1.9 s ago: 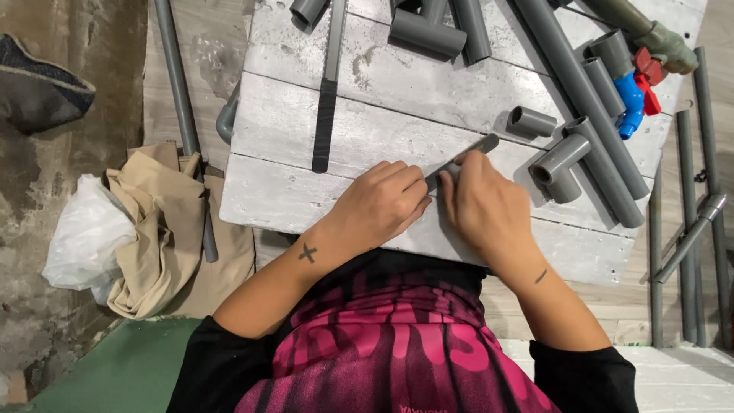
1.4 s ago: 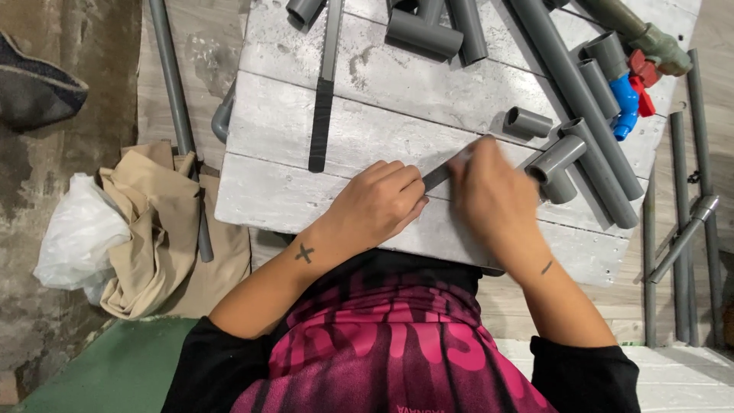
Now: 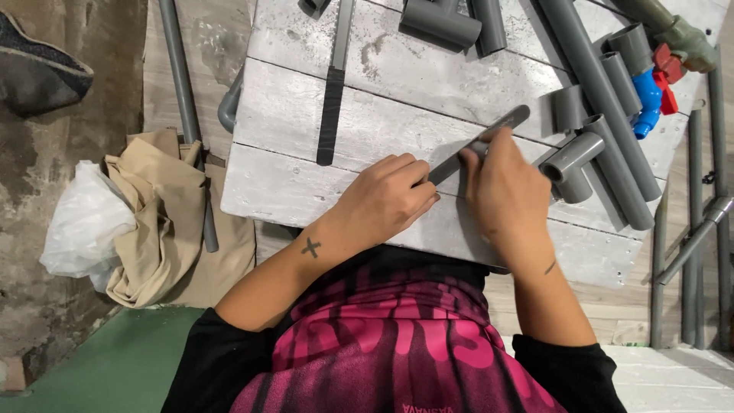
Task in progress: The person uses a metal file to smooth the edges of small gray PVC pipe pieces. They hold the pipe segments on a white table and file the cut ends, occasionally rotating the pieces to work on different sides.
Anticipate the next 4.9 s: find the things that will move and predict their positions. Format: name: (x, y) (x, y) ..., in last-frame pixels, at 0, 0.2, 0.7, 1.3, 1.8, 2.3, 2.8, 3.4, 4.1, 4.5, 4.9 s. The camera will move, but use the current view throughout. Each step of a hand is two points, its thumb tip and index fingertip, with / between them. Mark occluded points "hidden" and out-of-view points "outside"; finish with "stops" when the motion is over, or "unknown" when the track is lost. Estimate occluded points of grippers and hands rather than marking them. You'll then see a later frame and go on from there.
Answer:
short gray PVC pipe piece: (479, 149) (477, 154) (449, 171) (445, 173) (497, 130) (469, 156) (487, 137) (506, 123) (491, 135) (479, 140) (465, 146)
right hand: (463, 156)/(487, 148) (462, 156)/(492, 144) (451, 169)/(473, 162) (443, 174)/(464, 166) (475, 145)/(504, 127) (469, 158)/(497, 138) (475, 148)/(497, 142) (491, 139)/(513, 128) (480, 145)/(508, 133) (466, 154)/(490, 146) (456, 155)/(475, 144)

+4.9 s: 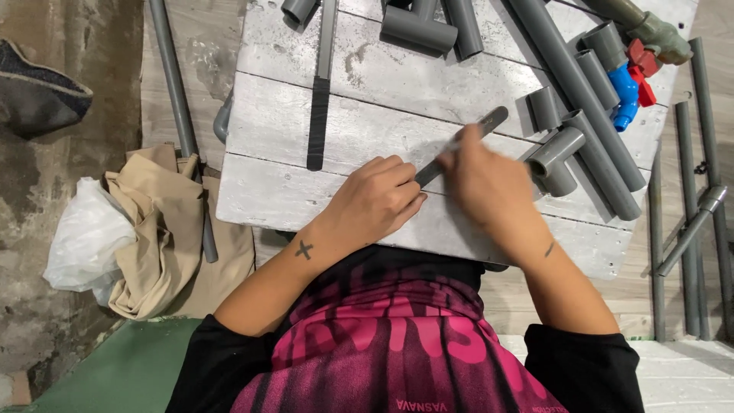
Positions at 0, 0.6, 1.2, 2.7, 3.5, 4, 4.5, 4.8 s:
short gray PVC pipe piece: (454, 148) (469, 135) (483, 127) (441, 168) (469, 136) (441, 157) (497, 119) (500, 164)
right hand: (446, 157)/(464, 146) (455, 146)/(478, 137) (463, 140)/(488, 134) (448, 169)/(468, 157) (456, 148)/(479, 139) (447, 157)/(468, 149) (485, 126)/(508, 118) (522, 160)/(481, 145)

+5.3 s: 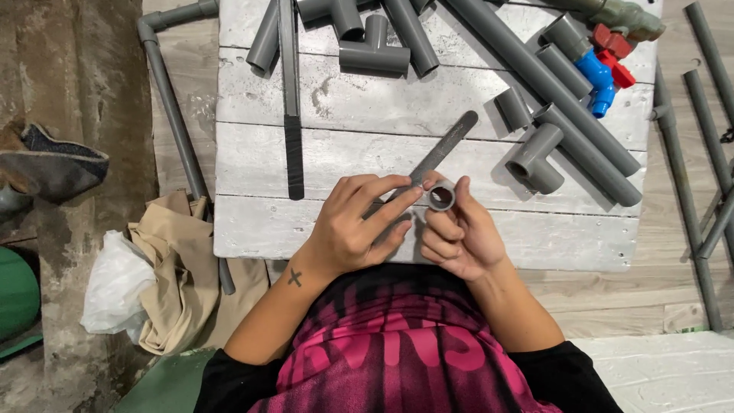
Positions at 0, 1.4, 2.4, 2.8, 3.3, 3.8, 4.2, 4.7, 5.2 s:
flat metal file with rounded tip: (431, 162) (431, 162) (431, 162) (431, 162) (435, 174) (430, 177) (428, 180) stops
short gray PVC pipe piece: (442, 196) (414, 209) (412, 209) (415, 206) (470, 185) (427, 185) (463, 167) (440, 174) (434, 173)
left hand: (411, 218)/(423, 189) (407, 203)/(411, 200) (404, 202)/(407, 201) (396, 197)/(409, 195) (402, 194)/(403, 196) (398, 197)/(399, 200) (397, 198)/(399, 200) (398, 201)/(391, 210) (398, 200)/(389, 209)
right hand: (471, 175)/(429, 182) (428, 196)/(400, 207) (426, 194)/(398, 209) (429, 195)/(402, 204) (468, 184)/(451, 174) (421, 189)/(431, 172) (460, 174)/(477, 167) (443, 178)/(456, 171) (439, 182)/(448, 171)

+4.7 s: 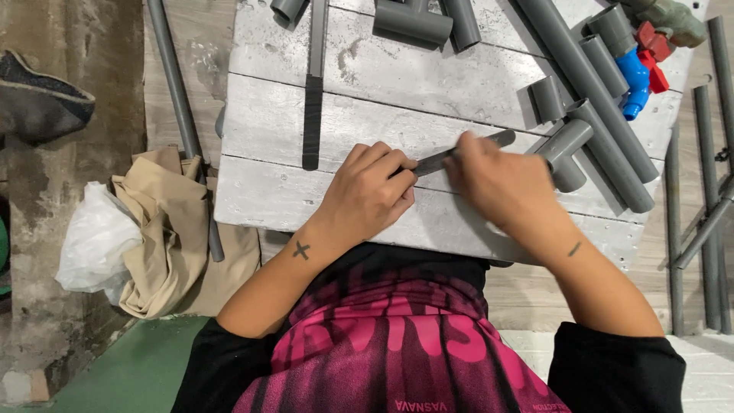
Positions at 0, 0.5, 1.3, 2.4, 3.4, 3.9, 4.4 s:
short gray PVC pipe piece: (456, 155) (451, 153) (475, 182) (473, 194) (460, 204) (488, 171) (492, 143)
left hand: (412, 179)/(403, 187) (412, 177)/(401, 186) (436, 190)/(447, 171) (452, 196)/(460, 184) (444, 207)/(451, 209) (414, 173)/(421, 163) (418, 185)/(422, 175)
right hand: (459, 159)/(474, 153) (455, 162)/(466, 152) (501, 162)/(461, 164) (498, 181)/(456, 187) (462, 199)/(438, 201) (480, 175)/(486, 157) (469, 148)/(499, 133)

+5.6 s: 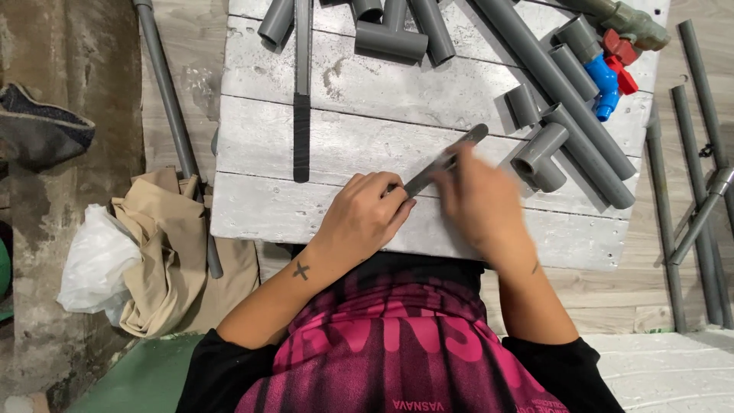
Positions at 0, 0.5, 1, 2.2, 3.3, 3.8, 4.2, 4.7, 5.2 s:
flat metal file with rounded tip: (435, 168) (431, 170) (435, 166) (425, 171) (438, 164) (428, 164) (449, 144) (424, 179) (424, 192)
short gray PVC pipe piece: (448, 162) (454, 142) (467, 148) (440, 138) (400, 186) (364, 183) (376, 181) (406, 195) (417, 214)
left hand: (410, 196)/(403, 196) (411, 196)/(399, 199) (410, 194)/(398, 196) (408, 192)/(407, 187) (409, 193)/(411, 170) (378, 209)/(354, 181) (393, 198)/(396, 166) (416, 201)/(417, 194) (440, 212)/(422, 217)
right hand: (431, 176)/(447, 156) (440, 155)/(460, 139) (446, 155)/(470, 144) (431, 149)/(452, 136) (414, 187)/(423, 154) (442, 163)/(431, 146) (471, 163)/(451, 144) (448, 213)/(429, 183) (452, 221)/(434, 187)

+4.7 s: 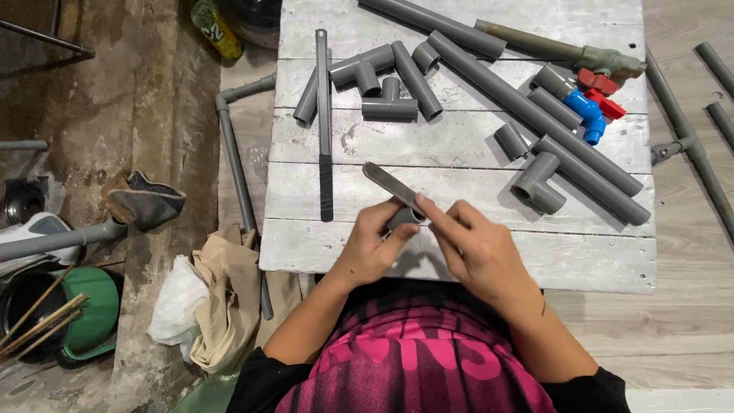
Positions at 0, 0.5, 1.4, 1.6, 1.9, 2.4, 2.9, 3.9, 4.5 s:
flat metal file with rounded tip: (411, 198) (410, 206) (437, 201) (441, 200) (438, 208) (444, 194) (426, 196) (431, 194) (421, 219)
short gray PVC pipe piece: (406, 218) (414, 230) (422, 208) (425, 206) (429, 217) (447, 228) (415, 213) (422, 219) (449, 239)
left hand: (413, 221)/(417, 217) (429, 225)/(422, 235) (448, 215)/(439, 219) (451, 219)/(438, 225) (444, 223)/(429, 234) (456, 238)/(453, 229) (439, 220)/(431, 221) (448, 231)/(430, 243) (458, 252)/(442, 258)
right hand: (438, 226)/(415, 201) (439, 231)/(418, 202) (473, 236)/(446, 200) (474, 238)/(447, 200) (472, 240)/(443, 203) (474, 237)/(448, 196) (461, 241)/(438, 208) (466, 251)/(437, 207) (463, 269)/(430, 220)

